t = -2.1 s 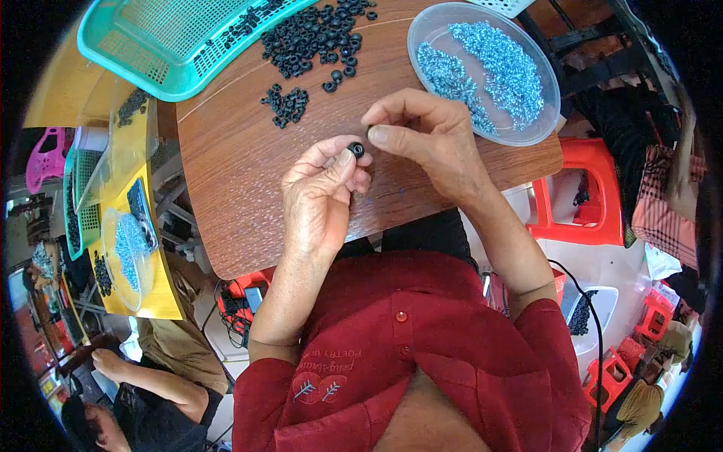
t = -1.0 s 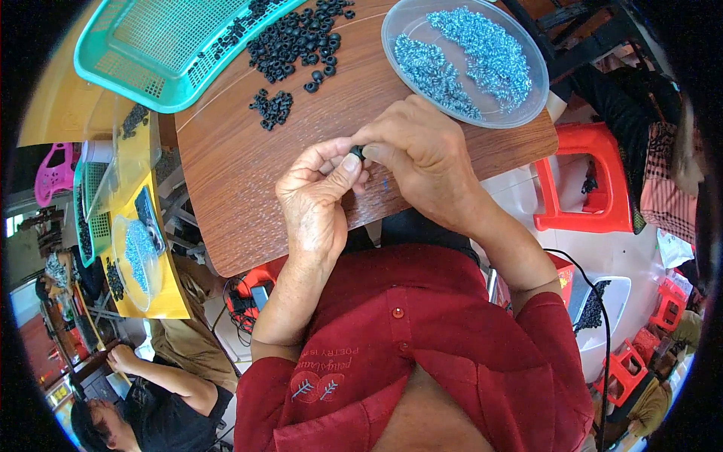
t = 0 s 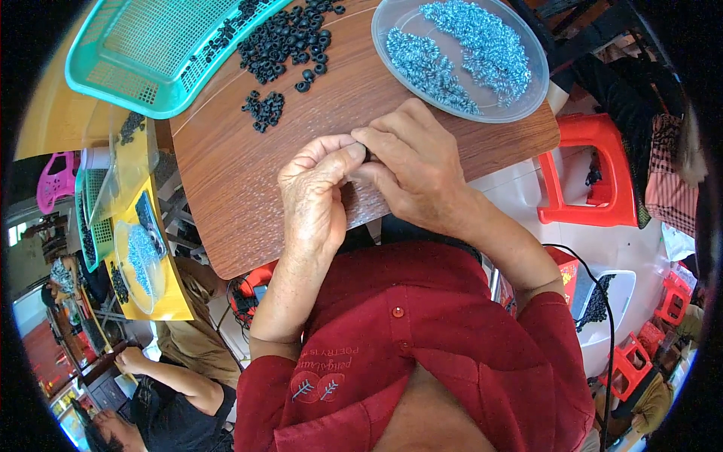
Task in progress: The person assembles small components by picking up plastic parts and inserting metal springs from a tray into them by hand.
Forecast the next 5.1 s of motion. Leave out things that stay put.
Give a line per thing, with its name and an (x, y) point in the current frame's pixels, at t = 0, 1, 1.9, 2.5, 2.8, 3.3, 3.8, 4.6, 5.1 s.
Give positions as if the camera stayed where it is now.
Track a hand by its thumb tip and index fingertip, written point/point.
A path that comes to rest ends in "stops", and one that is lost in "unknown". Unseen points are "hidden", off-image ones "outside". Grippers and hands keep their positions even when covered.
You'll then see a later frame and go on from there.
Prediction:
round black plastic shell: (366, 155) (364, 153) (357, 144) (359, 139) outside hidden hidden hidden hidden
round black plastic shell: (302, 86) (302, 86) (302, 86) (302, 86) (302, 86) (312, 74) (323, 107) (357, 152) (352, 134)
small black plastic plunger: hidden (369, 154) (361, 146) (363, 139) hidden hidden hidden hidden hidden
left hand: (349, 149)/(351, 142) (349, 157)/(362, 162) (344, 149)/(355, 146) (345, 139)/(356, 140) (311, 98)/(295, 81) (306, 91)/(300, 85) (318, 111)/(316, 99) (354, 156)/(351, 147) (336, 133)/(353, 132)
right hand: (366, 168)/(366, 143) (370, 173)/(372, 151) (368, 173)/(375, 151) (365, 154)/(371, 136) outside outside (339, 114)/(334, 95) (373, 156)/(375, 148) (370, 179)/(365, 172)

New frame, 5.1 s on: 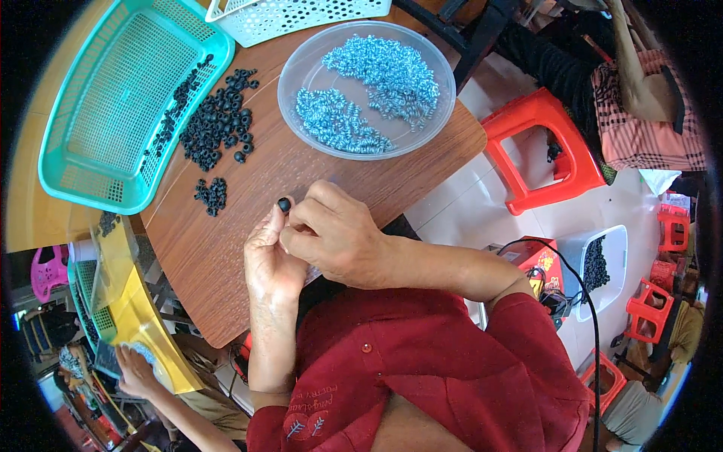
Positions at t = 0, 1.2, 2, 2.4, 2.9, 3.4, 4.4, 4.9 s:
round black plastic shell: (284, 205) (296, 203) (297, 203) (298, 204) (299, 205) (301, 206) (306, 210) (308, 219)
small metal spring: hidden hidden hidden hidden hidden hidden (317, 198) (314, 216)
left hand: (269, 208)/(284, 203) (282, 205)/(299, 201) (283, 205)/(299, 204) (284, 205)/(301, 201) (285, 208)/(302, 202) (286, 206)/(303, 202) (295, 216)/(306, 208) (306, 224)/(305, 211)
right hand: (302, 244)/(294, 240) (349, 97)/(352, 94) (362, 81)/(367, 81) (373, 94)/(360, 97) (380, 100)/(371, 101) (387, 108)/(388, 107) (326, 196)/(324, 183) (323, 217)/(322, 209)

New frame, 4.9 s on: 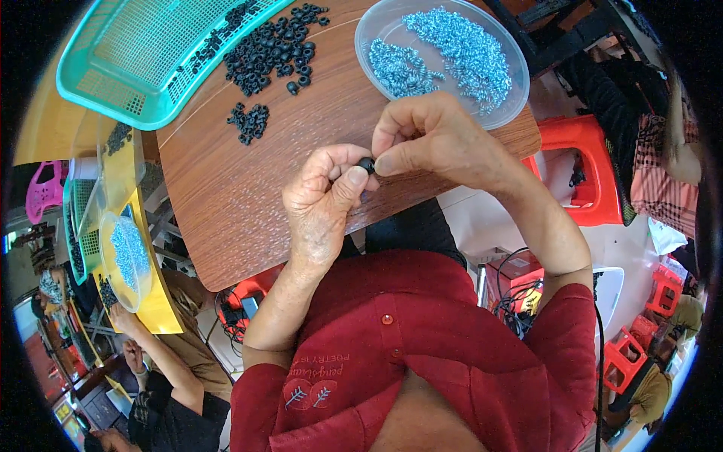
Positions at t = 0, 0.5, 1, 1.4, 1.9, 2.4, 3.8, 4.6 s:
round black plastic shell: (366, 165) (358, 166) (351, 157) (336, 144) (310, 129) (302, 129) (346, 158) (349, 157)
small black plastic plunger: hidden hidden hidden (335, 172) (331, 162) (328, 158) (353, 154) (353, 152)
small metal spring: (374, 163) (361, 155) (349, 148) (338, 142) hidden hidden hidden hidden
left hand: (363, 169)/(363, 155) (356, 167)/(361, 155) (343, 158)/(353, 149) (319, 148)/(339, 142) (296, 135)/(314, 131) (288, 137)/(307, 128) (340, 162)/(342, 146) (345, 158)/(348, 144)
right hand: (384, 166)/(385, 158) (363, 165)/(377, 168) (352, 146)/(371, 165) (360, 146)/(369, 156) (363, 161)/(351, 150) (341, 162)/(339, 154) (361, 151)/(355, 148) (358, 148)/(359, 147)

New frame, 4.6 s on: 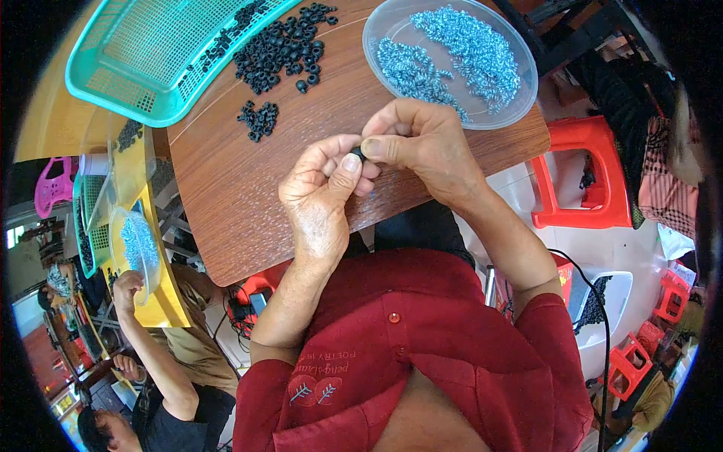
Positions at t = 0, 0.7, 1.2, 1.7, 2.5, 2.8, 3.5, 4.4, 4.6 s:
round black plastic shell: (357, 155) (361, 157) (364, 162) (369, 153) (356, 151) outside hidden hidden hidden
round black plastic shell: (302, 86) (302, 86) (302, 86) (302, 86) (302, 86) (300, 86) (309, 94) (356, 142) (327, 138)
small black plastic plunger: (361, 150) (365, 150) (368, 148) (371, 146) (360, 154) outside hidden hidden hidden
left hand: (353, 156)/(356, 142) (354, 156)/(361, 146) (357, 159)/(361, 157) (354, 152)/(369, 154) (348, 152)/(355, 153) (299, 94)/(296, 76) (304, 93)/(306, 84) (353, 149)/(351, 132) (334, 144)/(324, 133)
right hand: (367, 146)/(367, 145) (375, 155)/(381, 151) (380, 177)/(384, 156) (371, 172)/(376, 145) (362, 168)/(371, 154) outside outside (371, 150)/(375, 138) (373, 155)/(379, 142)

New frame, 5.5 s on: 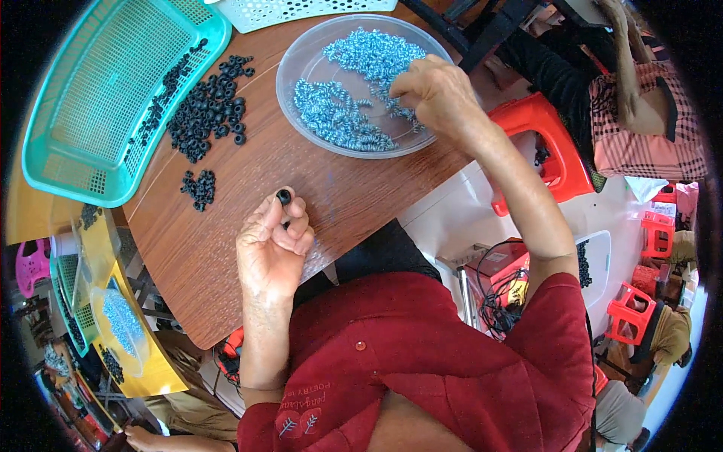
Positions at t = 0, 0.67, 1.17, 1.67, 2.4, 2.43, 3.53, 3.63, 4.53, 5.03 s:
round black plastic shell: (284, 197) (296, 198) (309, 201) (314, 212) (266, 194) (266, 194) (283, 210) (284, 212) (294, 216) (308, 224)
small black plastic plunger: (286, 225) (293, 226) hidden hidden (287, 222) (285, 226) (289, 209) (291, 209) (300, 210) (301, 211)
small metal spring: hidden hidden (331, 189) (321, 208) (268, 192) (269, 193) hidden hidden hidden hidden
left hand: (268, 202)/(283, 196) (279, 203)/(295, 196) (302, 207)/(307, 194) (314, 217)/(310, 202) (256, 200)/(269, 194) (255, 201)/(270, 194) (284, 221)/(281, 201) (286, 221)/(282, 199) (297, 221)/(295, 202) (301, 220)/(302, 214)
right hand: (404, 101)/(401, 94) (397, 114)/(389, 111) (346, 194)/(350, 185) (329, 216)/(335, 209) (309, 226)/(296, 220) (308, 227)/(295, 221) (303, 211)/(298, 203) (304, 210)/(298, 202) (313, 211)/(309, 201) (323, 223)/(309, 215)

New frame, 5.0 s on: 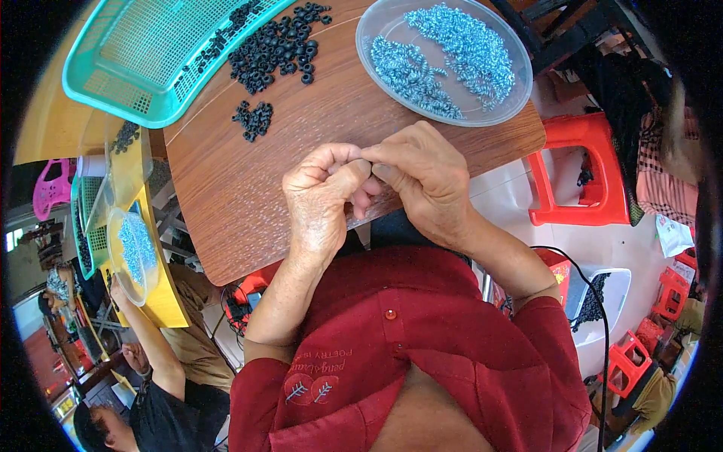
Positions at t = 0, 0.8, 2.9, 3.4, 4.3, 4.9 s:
round black plastic shell: (307, 78) (307, 78) (357, 131) (355, 146) (371, 158) (387, 145)
left hand: (362, 163)/(363, 157) (354, 158)/(368, 165) (358, 136)/(355, 115) (366, 150)/(364, 125) (373, 157)/(371, 143) (391, 154)/(382, 133)
right hand: (385, 169)/(375, 156) (369, 176)/(375, 147) (380, 131)/(377, 118) (380, 145)/(383, 137) (470, 83)/(473, 79) (412, 144)/(416, 132)

